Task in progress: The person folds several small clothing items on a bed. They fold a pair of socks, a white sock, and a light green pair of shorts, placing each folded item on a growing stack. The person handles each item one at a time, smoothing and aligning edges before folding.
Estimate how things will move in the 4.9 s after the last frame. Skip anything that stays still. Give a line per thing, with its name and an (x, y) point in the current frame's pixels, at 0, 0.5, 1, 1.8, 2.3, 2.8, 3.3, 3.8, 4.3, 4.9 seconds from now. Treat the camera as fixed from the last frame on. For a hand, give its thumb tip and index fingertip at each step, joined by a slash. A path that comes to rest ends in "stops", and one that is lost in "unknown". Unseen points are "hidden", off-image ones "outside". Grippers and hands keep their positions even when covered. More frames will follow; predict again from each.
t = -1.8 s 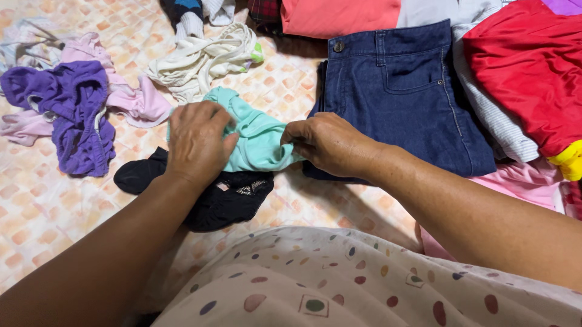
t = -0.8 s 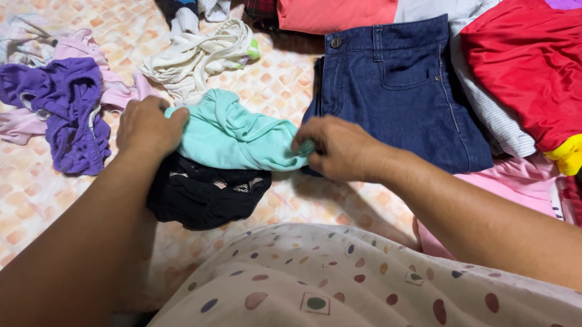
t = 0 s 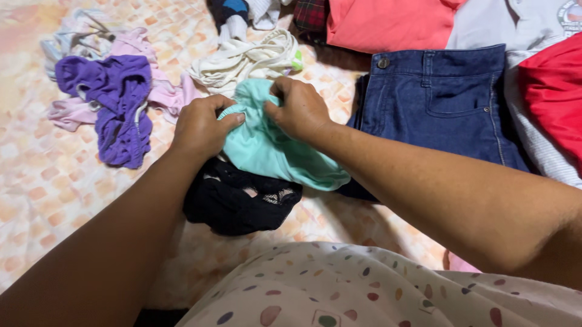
mint green underwear: (277, 145) (260, 145) (273, 146) (256, 122) (263, 141) (256, 132) (246, 127) (247, 130) (240, 122) (242, 141)
left hand: (241, 120)/(234, 109) (237, 99)/(227, 95) (250, 98)/(226, 106) (215, 80)/(220, 83) (228, 109)/(206, 85) (309, 181)/(298, 143) (278, 155)/(276, 151) (254, 145)/(253, 148) (274, 150)/(256, 144) (238, 144)/(233, 137)
right hand: (266, 108)/(274, 97) (268, 143)/(247, 119) (283, 123)/(290, 118) (313, 148)/(309, 145) (310, 165)/(304, 138) (303, 153)/(298, 144) (282, 161)/(269, 135) (272, 159)/(265, 136) (271, 156)/(267, 145) (261, 156)/(247, 137)

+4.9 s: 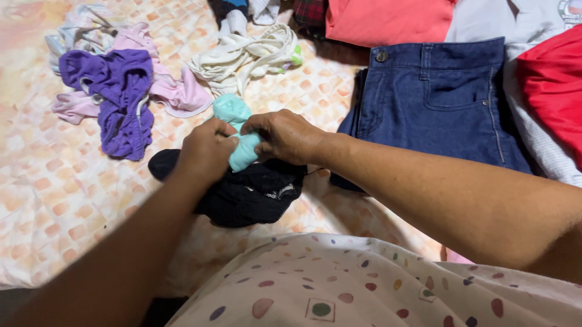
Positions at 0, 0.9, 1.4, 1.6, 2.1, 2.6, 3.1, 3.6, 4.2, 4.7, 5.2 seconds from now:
mint green underwear: (240, 138) (257, 106) (297, 121) (305, 122) (295, 119) (323, 113) (328, 113) (316, 120) (320, 122) (289, 115) (310, 126)
left hand: (236, 141)/(231, 135) (236, 105)/(263, 107) (275, 116)/(286, 114) (283, 108)/(288, 119) (288, 109)/(294, 106) (317, 116)/(303, 106) (324, 118)/(309, 119) (297, 102)/(303, 111) (308, 83)/(304, 91) (281, 90)/(287, 92) (292, 101)/(291, 96)
right hand: (259, 154)/(245, 134) (276, 99)/(256, 108) (306, 111)/(293, 106) (307, 113)/(304, 103) (312, 110)/(317, 113) (314, 116)/(320, 107) (322, 115)/(330, 107) (336, 111)/(317, 110) (345, 118)/(312, 113) (322, 102)/(296, 108) (344, 119)/(308, 104)

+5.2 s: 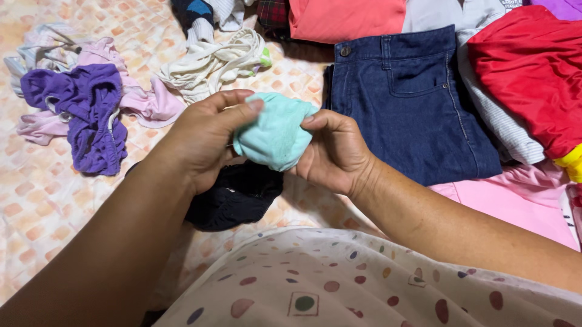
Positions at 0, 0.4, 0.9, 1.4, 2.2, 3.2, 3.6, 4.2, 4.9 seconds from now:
mint green underwear: (275, 130) (261, 118) (279, 130) (241, 129) (212, 152) (272, 140) (262, 105) (243, 110) (261, 19)
left hand: (253, 106)/(254, 101) (253, 106)/(259, 99) (260, 117)/(257, 110) (253, 90)/(255, 85) (231, 136)/(227, 134) (246, 138)/(248, 126) (221, 57)/(250, 55) (176, 31)/(196, 44) (143, 34)/(129, 10)
right hand: (306, 121)/(271, 107) (302, 111)/(273, 96) (300, 109)/(278, 102) (292, 97)/(281, 64) (325, 96)/(306, 73) (318, 146)/(307, 133) (299, 71)/(262, 83) (325, 153)/(322, 149) (347, 22)/(355, 9)

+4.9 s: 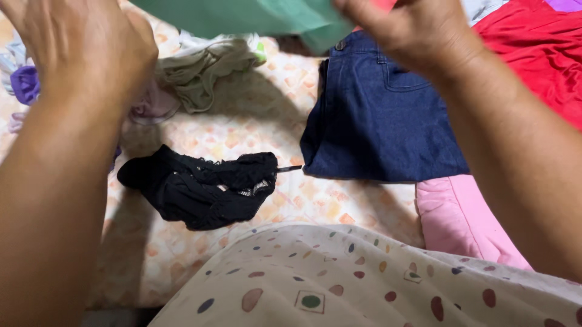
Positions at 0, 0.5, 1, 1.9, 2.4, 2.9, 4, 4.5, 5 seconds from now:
mint green underwear: (250, 14) (248, 124) (254, 128) (358, 29) (343, 118) (346, 128) (342, 116) (343, 118) (338, 118)
left hand: (129, 32)/(113, 8) (211, 138)/(203, 121) (256, 62)/(266, 66) (261, 86)/(283, 67) (298, 210)/(313, 194) (318, 140)/(326, 142) (319, 25)/(328, 28) (328, 32)/(341, 49) (321, 33)/(302, 16)
right hand: (340, 15)/(347, 1) (297, 206)/(291, 193) (261, 78)/(245, 25) (434, 35)/(456, 34) (413, 148)/(406, 151) (334, 47)/(353, 44) (365, 37)/(350, 16) (360, 37)/(349, 8) (384, 42)/(392, 17)

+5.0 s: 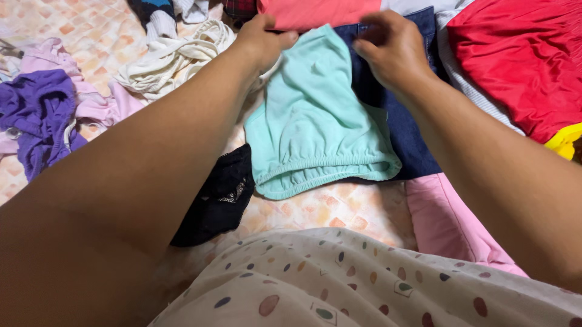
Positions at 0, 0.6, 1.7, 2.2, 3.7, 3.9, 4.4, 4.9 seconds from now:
mint green underwear: (316, 118) (322, 121) (320, 117) (320, 118) (319, 99) (317, 96) (317, 94) (319, 103)
left hand: (294, 34)/(275, 18) (263, 137)/(241, 119) (268, 155)/(242, 146) (265, 153)/(251, 141) (322, 161)/(320, 143) (320, 171)/(326, 141) (337, 160)/(340, 132) (321, 193)/(330, 163)
right hand: (355, 42)/(362, 17) (383, 120)/(392, 119) (388, 127)/(398, 120) (381, 132)/(391, 129) (331, 157)/(325, 140) (336, 148)/(331, 130) (341, 156)/(336, 135) (333, 144)/(319, 134)

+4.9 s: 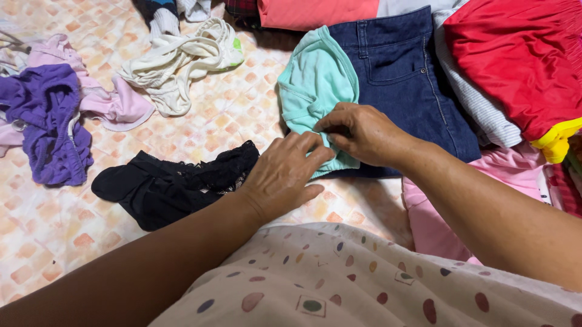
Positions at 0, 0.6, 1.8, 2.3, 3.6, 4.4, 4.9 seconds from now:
mint green underwear: (317, 98) (317, 95) (318, 86) (316, 83) (338, 106) (341, 143) (338, 142)
left hand: (318, 188)/(328, 158) (314, 187)/(335, 154) (308, 116)/(304, 102) (317, 133)/(329, 103) (336, 117)/(331, 101) (330, 154)/(335, 132) (323, 89)/(297, 71)
right hand: (330, 139)/(317, 130) (329, 138)/(320, 129) (323, 110)/(322, 108) (325, 103)/(324, 106) (352, 111)/(349, 119) (372, 129)/(382, 112) (366, 120)/(380, 114)

